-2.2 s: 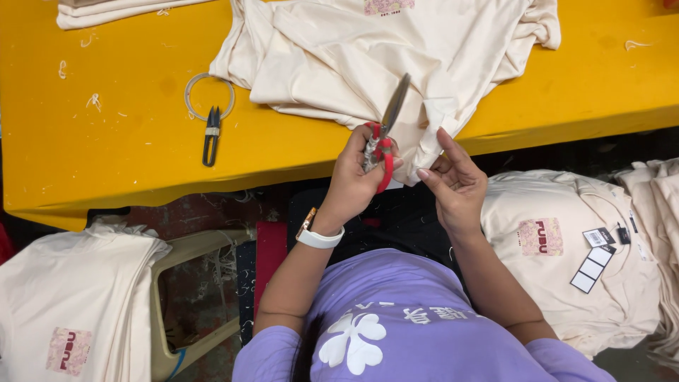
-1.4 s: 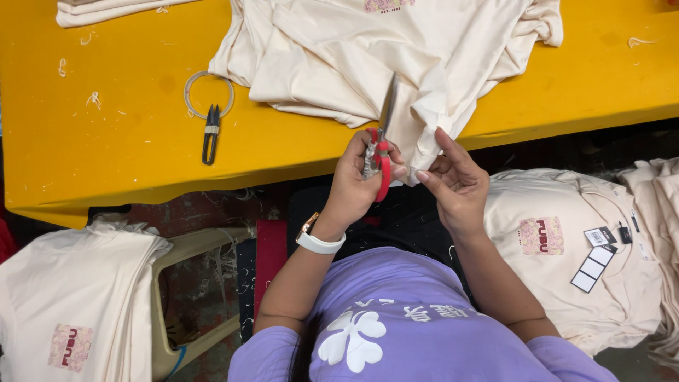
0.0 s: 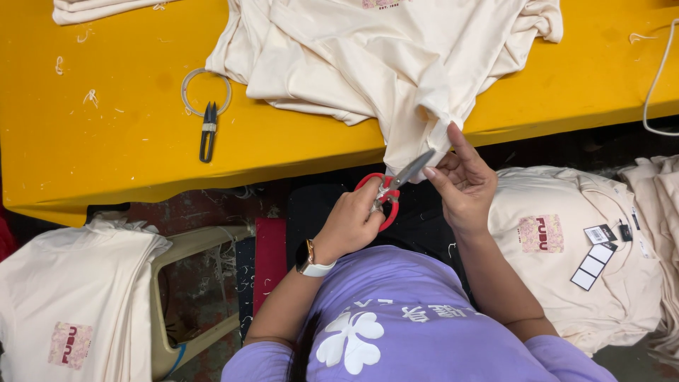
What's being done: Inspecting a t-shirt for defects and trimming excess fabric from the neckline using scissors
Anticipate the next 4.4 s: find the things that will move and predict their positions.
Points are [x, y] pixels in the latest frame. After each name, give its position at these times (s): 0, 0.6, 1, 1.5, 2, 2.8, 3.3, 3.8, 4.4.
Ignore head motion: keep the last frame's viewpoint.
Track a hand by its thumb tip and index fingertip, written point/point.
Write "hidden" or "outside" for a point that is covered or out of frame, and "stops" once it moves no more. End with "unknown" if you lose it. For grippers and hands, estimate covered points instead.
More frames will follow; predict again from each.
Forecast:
red-handled scissors: [392, 186] [402, 146] [391, 141] [397, 146] [398, 138] [386, 138] [368, 156] [383, 179] [376, 150]
left hand: [379, 212]/[385, 189] [418, 165]/[406, 149] [416, 160]/[402, 141] [416, 163]/[404, 147] [411, 161]/[404, 138] [401, 160]/[391, 138] [372, 177]/[366, 157] [367, 203]/[374, 176] [402, 175]/[385, 157]
right hand: [425, 170]/[456, 127] [427, 167]/[453, 134] [424, 168]/[452, 133] [419, 170]/[450, 133] [427, 167]/[443, 133] [420, 170]/[438, 135] [427, 169]/[446, 130] [420, 173]/[444, 131] [404, 175]/[449, 119]

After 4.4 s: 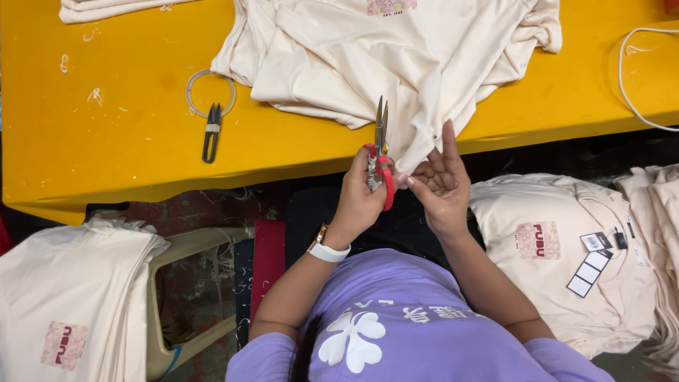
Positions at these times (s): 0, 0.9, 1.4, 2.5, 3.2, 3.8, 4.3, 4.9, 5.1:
red-handled scissors: [380, 155] [342, 206] [339, 218] [252, 152] [176, 155] [305, 202] [377, 126] [390, 179] [401, 179]
cream FUBU t-shirt: [389, 64] [389, 70] [388, 68] [370, 77] [377, 57] [394, 90] [397, 75] [395, 84] [396, 83]
left hand: [404, 180]/[388, 162] [359, 215]/[351, 208] [351, 234]/[346, 223] [305, 182]/[289, 166] [240, 188]/[223, 166] [316, 219]/[310, 207] [387, 153]/[370, 129] [386, 204]/[383, 178] [390, 204]/[390, 181]
right hand: [407, 181]/[451, 127] [397, 154]/[401, 114] [393, 126]/[393, 94] [420, 28]/[426, 19] outside [473, 70]/[489, 37] [431, 114]/[447, 90] [441, 154]/[473, 116] [442, 160]/[476, 121]

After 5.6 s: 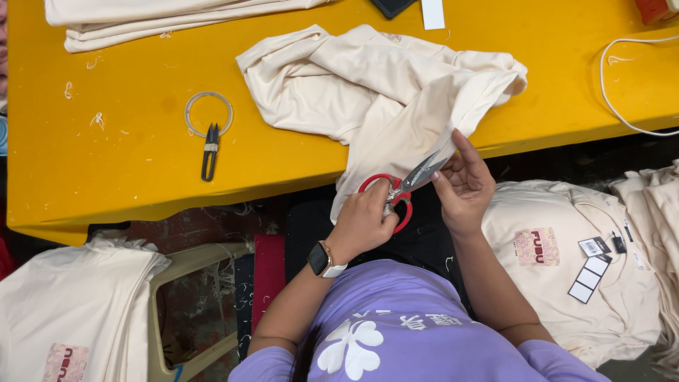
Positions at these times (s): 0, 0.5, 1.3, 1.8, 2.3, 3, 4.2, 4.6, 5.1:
red-handled scissors: [401, 189] [403, 192] [410, 189] [409, 193] [409, 190] [393, 172] [410, 191] [406, 192] [405, 193]
left hand: [390, 215]/[389, 196] [391, 218]/[391, 201] [401, 217]/[399, 198] [400, 221]/[397, 205] [406, 217]/[404, 199] [415, 194]/[404, 177] [400, 220]/[401, 201] [401, 219]/[399, 202] [395, 221]/[396, 201]

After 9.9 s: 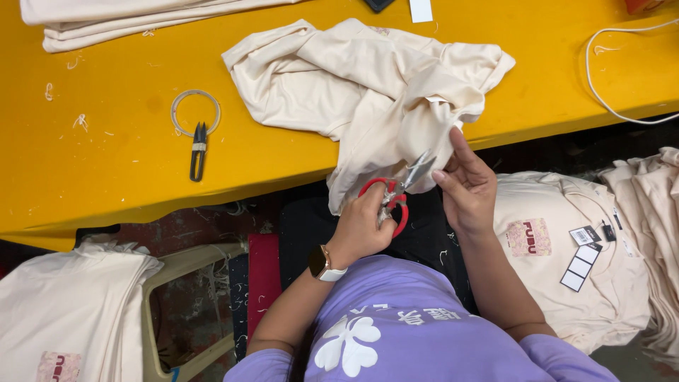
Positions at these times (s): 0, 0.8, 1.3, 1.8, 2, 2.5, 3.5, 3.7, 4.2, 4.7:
right hand: [434, 174]/[456, 130] [445, 169]/[469, 136] [436, 172]/[467, 138] [438, 167]/[457, 133] [437, 168]/[463, 129] [434, 173]/[462, 134] [436, 170]/[451, 128] [436, 168]/[455, 128] stops

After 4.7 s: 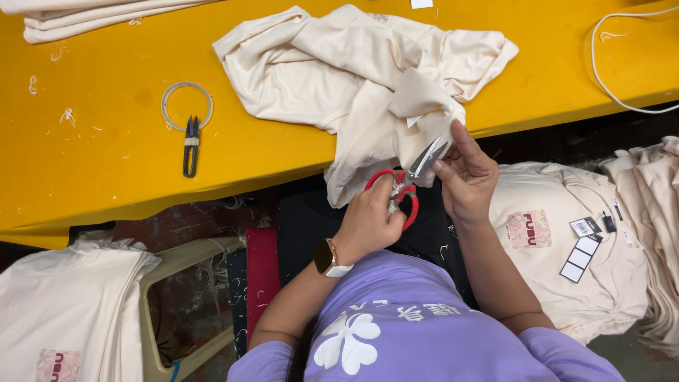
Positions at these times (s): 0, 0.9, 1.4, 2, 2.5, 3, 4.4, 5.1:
red-handled scissors: [405, 181] [408, 177] [412, 172] [408, 169] [391, 156] [324, 83] [227, 172] [340, 163]
left hand: [395, 212]/[395, 193] [398, 208]/[400, 191] [400, 206]/[400, 186] [396, 202]/[397, 183] [397, 166]/[402, 132] [339, 96]/[334, 64] [242, 170]/[240, 144] [354, 165]/[353, 145]
right hand: [432, 163]/[460, 123] [431, 165]/[458, 125] [428, 167]/[457, 125] [424, 170]/[450, 130] [419, 168]/[440, 127] [392, 174]/[411, 162] [368, 126]/[358, 113] [454, 17]/outside

